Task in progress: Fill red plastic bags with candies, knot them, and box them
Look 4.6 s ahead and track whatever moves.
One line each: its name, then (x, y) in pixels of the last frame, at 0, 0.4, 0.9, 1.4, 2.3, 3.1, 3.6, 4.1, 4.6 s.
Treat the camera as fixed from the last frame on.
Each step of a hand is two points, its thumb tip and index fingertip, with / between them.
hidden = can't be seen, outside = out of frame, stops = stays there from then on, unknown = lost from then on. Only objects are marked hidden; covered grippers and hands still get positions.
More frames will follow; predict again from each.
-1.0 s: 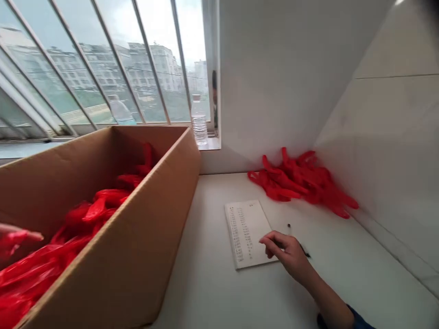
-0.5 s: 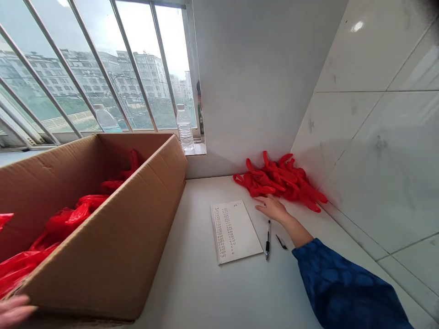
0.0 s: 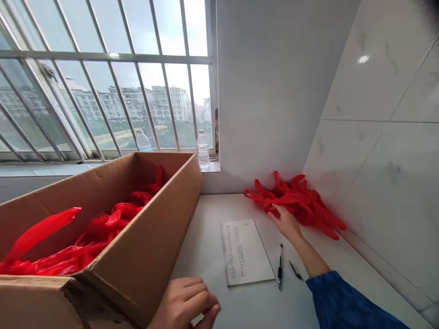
red plastic bag of candies: (272, 204) (243, 235) (235, 267) (235, 266) (238, 261) (240, 256) (242, 241) (248, 250) (247, 252)
left hand: (217, 293)/(219, 309) (236, 227)/(238, 224) (238, 252)/(240, 247) (236, 246)/(238, 246) (237, 246)/(239, 249) (235, 238)/(237, 235) (226, 224)/(227, 227) (229, 232)/(231, 236) (230, 231)/(229, 238)
right hand: (270, 213)/(270, 205) (256, 224)/(254, 228) (249, 243)/(254, 244) (251, 243)/(251, 249) (249, 245)/(247, 245) (253, 243)/(254, 238) (270, 230)/(271, 234) (266, 234)/(265, 242) (270, 236)/(273, 240)

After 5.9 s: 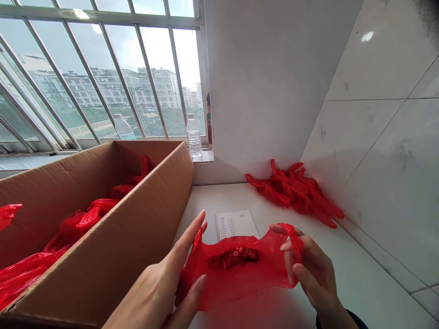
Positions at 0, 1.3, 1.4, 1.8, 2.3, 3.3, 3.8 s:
red plastic bag of candies: (237, 268) (230, 256) (228, 254) (240, 256) (230, 261) (227, 260) (226, 260)
left hand: (199, 282)/(195, 220) (219, 239)/(224, 256) (225, 231)/(224, 256) (246, 245)/(246, 257) (237, 234)/(236, 243) (231, 232)/(236, 225) unknown
right hand: (291, 264)/(282, 252) (243, 240)/(242, 211) (219, 258)/(226, 215) (250, 209)/(235, 228) (233, 240)/(242, 247) (235, 247)/(245, 248) (272, 275)/(285, 277)

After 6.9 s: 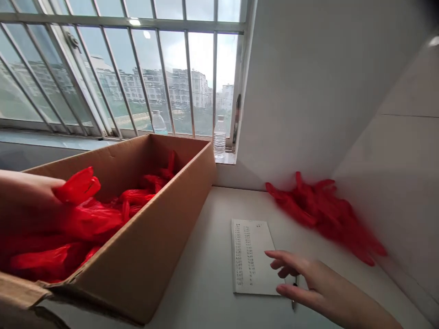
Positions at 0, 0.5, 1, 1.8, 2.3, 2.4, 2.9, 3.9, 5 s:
red plastic bag of candies: (295, 207) (295, 207) (303, 206) (283, 264) (259, 246) (258, 244) (258, 254) (265, 252) (282, 254)
right hand: (280, 287)/(267, 256) (295, 225)/(295, 216) (303, 214)/(307, 203) (320, 216)/(307, 199) (301, 227)/(294, 229) (286, 236)/(281, 237) (275, 240)/(273, 238) (285, 243)/(284, 249) (323, 233)/(328, 237)

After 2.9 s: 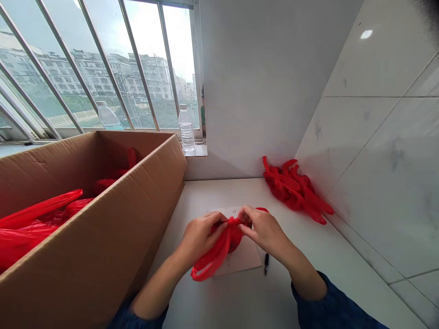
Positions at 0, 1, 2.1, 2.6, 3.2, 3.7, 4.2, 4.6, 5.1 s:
red plastic bag of candies: (225, 242) (233, 239) (235, 238) (235, 244) (236, 246) (236, 246) (237, 245) (230, 238) (229, 248)
left hand: (225, 222)/(227, 229) (218, 228)/(220, 231) (210, 228)/(223, 225) (187, 272)/(204, 273) (194, 264)/(206, 254) (192, 261)/(209, 250) (198, 263)/(213, 248) (202, 268)/(213, 264) (205, 272)/(211, 269)
right hand: (243, 225)/(241, 223) (252, 226)/(252, 232) (277, 210)/(281, 213) (290, 229)/(300, 237) (291, 240)/(295, 244) (290, 234)/(289, 235) (315, 243)/(312, 230) (236, 249)/(234, 257) unknown

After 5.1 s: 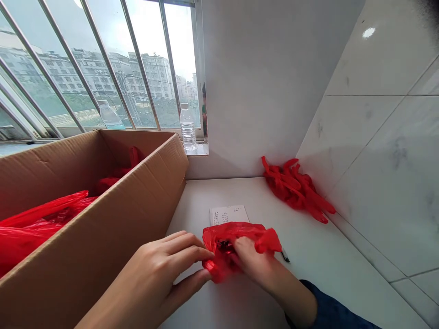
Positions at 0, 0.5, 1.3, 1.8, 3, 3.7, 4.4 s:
red plastic bag of candies: (232, 245) (233, 241) (229, 246) (241, 268) stops
red and white candy packet: hidden hidden (247, 236) (232, 227) (234, 223) (236, 225) (238, 225)
left hand: (208, 268)/(214, 266) (204, 260)/(204, 267) (195, 233)/(180, 249) (233, 238)/(231, 212) (232, 236)/(232, 218) (227, 234)/(232, 220) (230, 235)/(219, 238)

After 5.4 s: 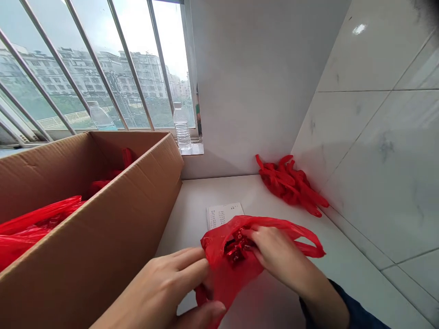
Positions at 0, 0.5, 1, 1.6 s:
red plastic bag of candies: (233, 258) (230, 254) (229, 252) (222, 238)
dark red wrapped candy: (234, 253) (234, 250) (234, 247) (242, 234)
left hand: (218, 301)/(213, 305) (197, 274)/(198, 275) (198, 270)/(205, 267) (192, 235)/(197, 226)

